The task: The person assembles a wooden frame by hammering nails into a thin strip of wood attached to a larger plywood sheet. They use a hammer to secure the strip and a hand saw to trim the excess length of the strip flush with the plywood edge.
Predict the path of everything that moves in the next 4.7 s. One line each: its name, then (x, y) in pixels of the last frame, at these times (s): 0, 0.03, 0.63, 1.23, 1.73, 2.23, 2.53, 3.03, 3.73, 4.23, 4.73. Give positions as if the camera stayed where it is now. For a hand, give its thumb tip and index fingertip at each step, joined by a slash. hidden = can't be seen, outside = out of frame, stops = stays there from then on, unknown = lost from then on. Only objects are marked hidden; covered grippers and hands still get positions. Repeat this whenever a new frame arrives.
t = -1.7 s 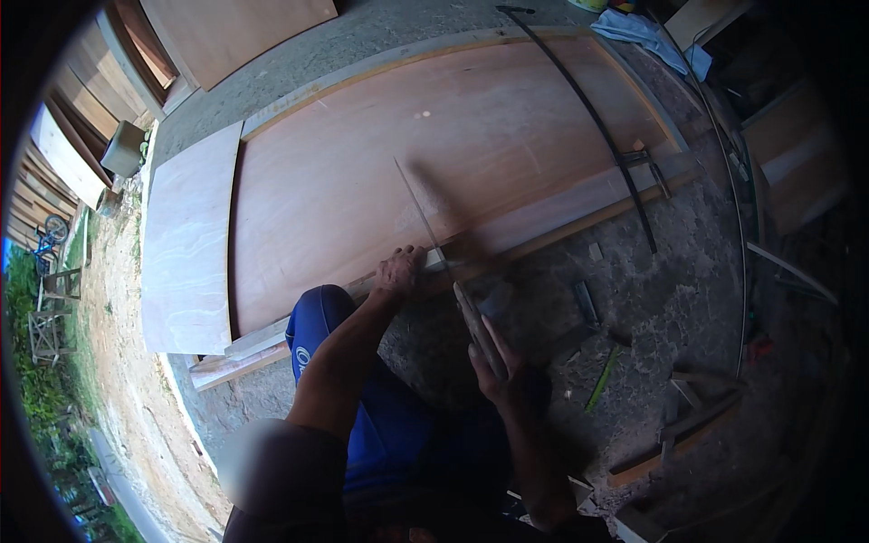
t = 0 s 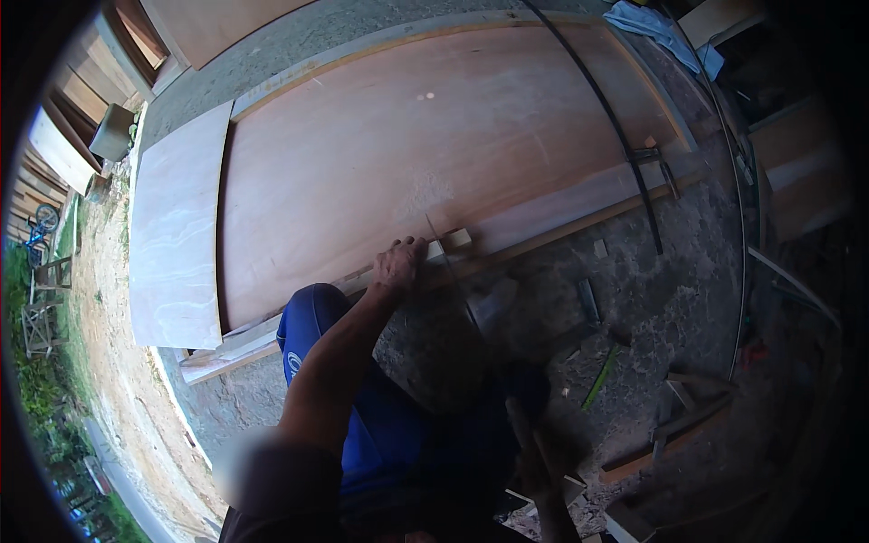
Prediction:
hand saw with wooden handle: (478, 326) (466, 308) (450, 244) (502, 281) (513, 311) (514, 308) (488, 233) (491, 248) (502, 296) (498, 284) (502, 280)
long pale wooden strip: (339, 289) (339, 289) (342, 283) (358, 271) (364, 272) stops
left hand: (421, 260)/(419, 251) (422, 260)/(419, 251) (422, 259)/(424, 249) (468, 250)/(451, 235) (469, 252)/(451, 237) (467, 252)/(452, 235) (470, 250)/(455, 232) (468, 247)/(452, 230) stops
right hand: (502, 413)/(512, 381) (498, 400)/(510, 368) (479, 345)/(490, 313) (521, 388)/(539, 360) (535, 437)/(552, 404) (539, 423)/(552, 394) (507, 335)/(520, 304) (514, 350)/(525, 324) (528, 404)/(538, 379) (523, 395)/(532, 369) (527, 390)/(538, 365)

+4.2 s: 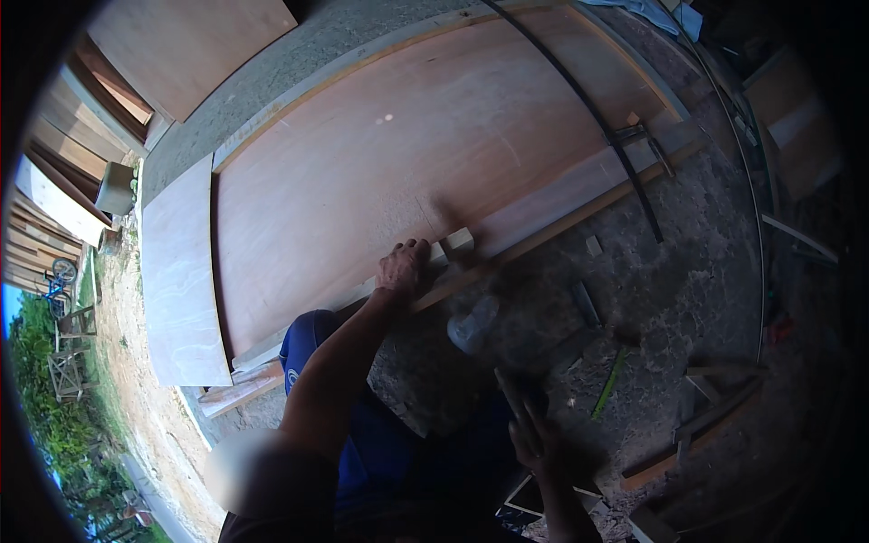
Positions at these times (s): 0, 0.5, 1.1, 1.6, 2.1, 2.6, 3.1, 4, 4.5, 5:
hand saw with wooden handle: (468, 305) (471, 300) (457, 268) (515, 193) (533, 182) stops
long pale wooden strip: (342, 301) (345, 300) (335, 308) (333, 311) (330, 318) (327, 312) (286, 291) (260, 240) (259, 238) (271, 239)
small wooden offcut block: (458, 242) (458, 242) (458, 242) (458, 242) (452, 200) hidden hidden hidden hidden hidden
left hand: (442, 268)/(426, 254) (440, 267)/(427, 255) (439, 265)/(425, 252) (443, 267)/(424, 255) (452, 264)/(437, 251) (386, 288)/(376, 286) (351, 294)/(339, 281) (285, 313)/(292, 322) (285, 317)/(293, 324) (291, 326)/(291, 324)
right hand: (511, 415)/(520, 387) (516, 410)/(525, 384) (489, 361)/(499, 329) (527, 292)/(517, 269) (468, 229)/(462, 195) (553, 444)/(560, 426) (474, 405)/(495, 369) (284, 288)/(296, 264) (277, 286)/(290, 266) (277, 287)/(303, 267)

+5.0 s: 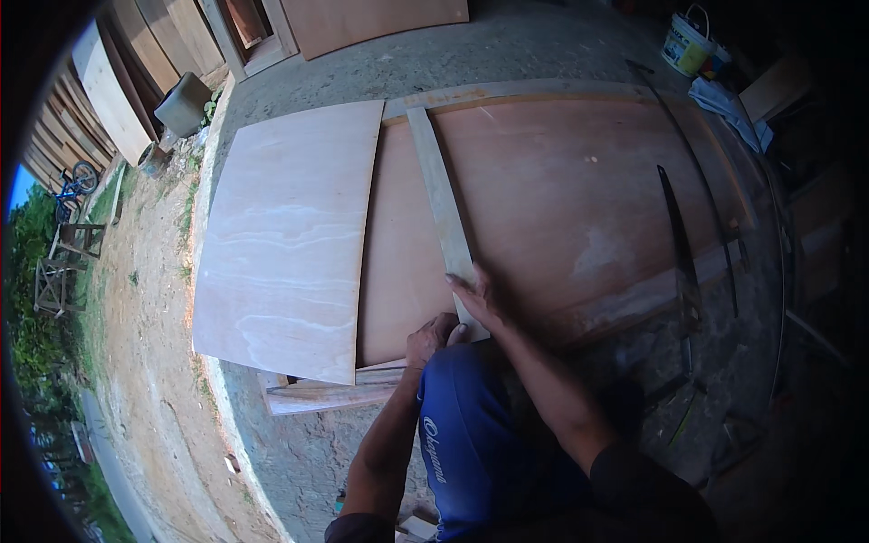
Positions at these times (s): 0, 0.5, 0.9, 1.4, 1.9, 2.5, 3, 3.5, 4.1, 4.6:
long pale wooden strip: (449, 224) (447, 221) (460, 228) (462, 226) (467, 229) (450, 226) (450, 226) (450, 226) (455, 213) (462, 232)
hammer with green handle: (684, 414) (684, 414) (684, 414) (684, 414) (684, 414) (673, 404) (690, 385) (477, 301) (467, 276) (481, 306)
left hand: (462, 329)/(452, 326) (467, 342)/(455, 331) (468, 343)/(459, 335) (461, 340)/(453, 333) (450, 339)/(444, 333) (440, 341)/(430, 331) (450, 345)/(439, 334) (465, 345)/(455, 333) (450, 280)/(457, 295) (459, 274)/(460, 284)
right hand: (444, 280)/(466, 265) (446, 277)/(468, 258) (488, 342)/(486, 307) (481, 339)/(478, 306) (486, 332)/(487, 300) (663, 426)/(672, 423) (665, 400)/(671, 392) (485, 327)/(489, 324) (472, 305)/(476, 303) (492, 337)/(501, 324)

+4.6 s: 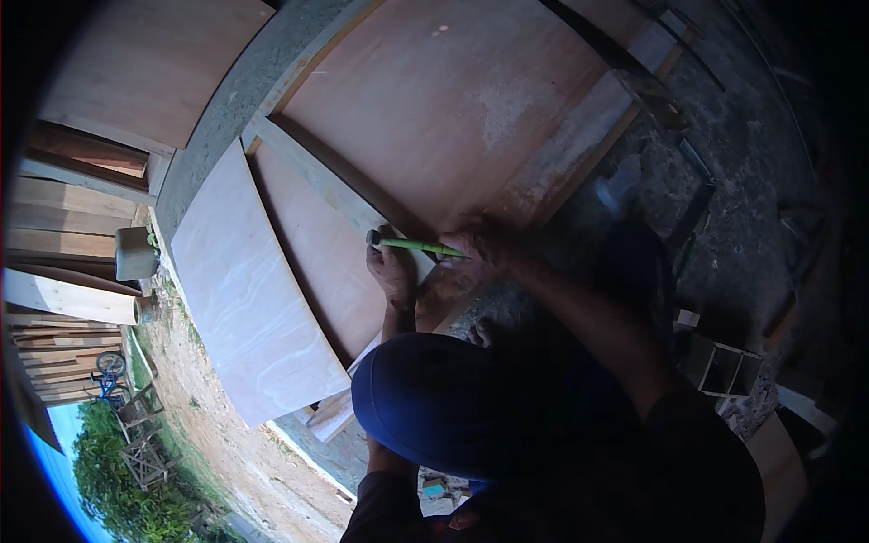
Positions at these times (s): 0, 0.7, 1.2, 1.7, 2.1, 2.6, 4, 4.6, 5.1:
long pale wooden strip: (342, 197) (342, 196) (346, 192) (344, 195) (343, 195) (343, 196) (342, 194) (319, 188) (504, 130)
hammer with green handle: (414, 246) (416, 232) (425, 224) (510, 294) (506, 292) (498, 297) (508, 262) (465, 183) (471, 222)
left hand: (381, 230)/(393, 236) (381, 222)/(391, 232) (388, 214)/(393, 231) (391, 216)/(389, 236) (389, 216)/(388, 235) (389, 214)/(388, 234) (391, 199)/(390, 210) (381, 239)/(370, 241) (381, 230)/(378, 206)
right hand: (447, 267)/(449, 249) (445, 259)/(450, 243) (448, 251)/(452, 237) (529, 275)/(537, 245) (515, 262)/(516, 235) (513, 257)/(512, 233) (525, 273)/(532, 273) (502, 205)/(491, 186) (492, 130)/(480, 136)

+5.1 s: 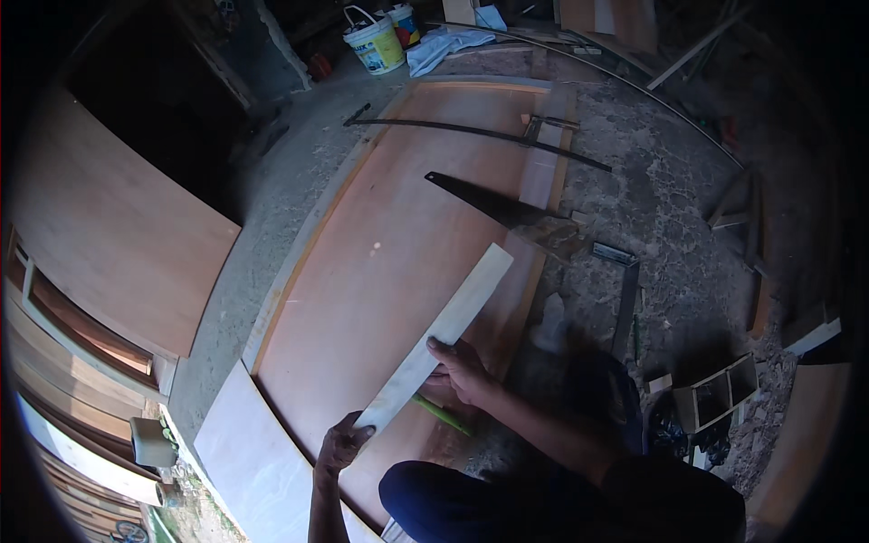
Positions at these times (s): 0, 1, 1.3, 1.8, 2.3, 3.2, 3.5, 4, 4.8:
hand saw with wooden handle: (511, 213) (540, 217) (586, 230) (579, 246) (578, 254) (577, 249) (575, 254) (576, 252) (556, 239)
long pale wooden strip: (437, 339) (437, 302) (433, 305) (440, 301) stops
left hand: (375, 431)/(368, 412) (504, 258)/(492, 242) (494, 247)/(486, 250) (493, 245)/(485, 250) (494, 250)/(485, 254) (492, 253)/(485, 256) stops
right hand: (429, 342)/(426, 343) (555, 290)/(562, 242) (595, 318)/(610, 283) (596, 331)/(607, 296) (597, 345)/(605, 306) (595, 341)/(604, 299) (594, 349)/(602, 308) (593, 351)/(601, 299) (582, 329)/(581, 287)

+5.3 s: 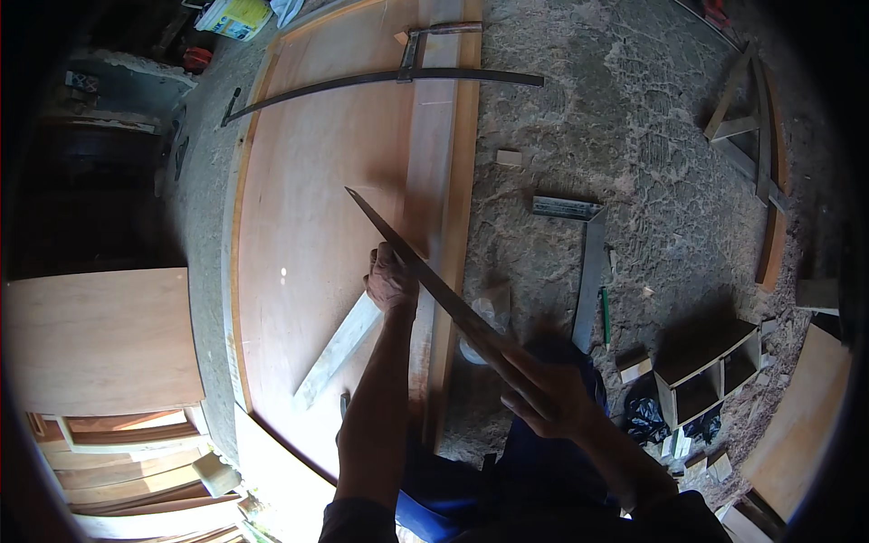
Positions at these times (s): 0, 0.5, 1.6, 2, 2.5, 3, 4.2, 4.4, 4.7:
hand saw with wooden handle: (447, 299) (457, 310) (447, 302) (449, 302) (433, 284) (426, 274) (434, 286) (437, 284) (450, 305)
right hand: (509, 400)/(505, 347) (515, 406)/(514, 357) (502, 396)/(497, 347) (503, 395)/(498, 350) (487, 377)/(481, 326) (482, 372)/(477, 324) (495, 384)/(491, 335) (497, 380)/(489, 333) (506, 392)/(500, 348)

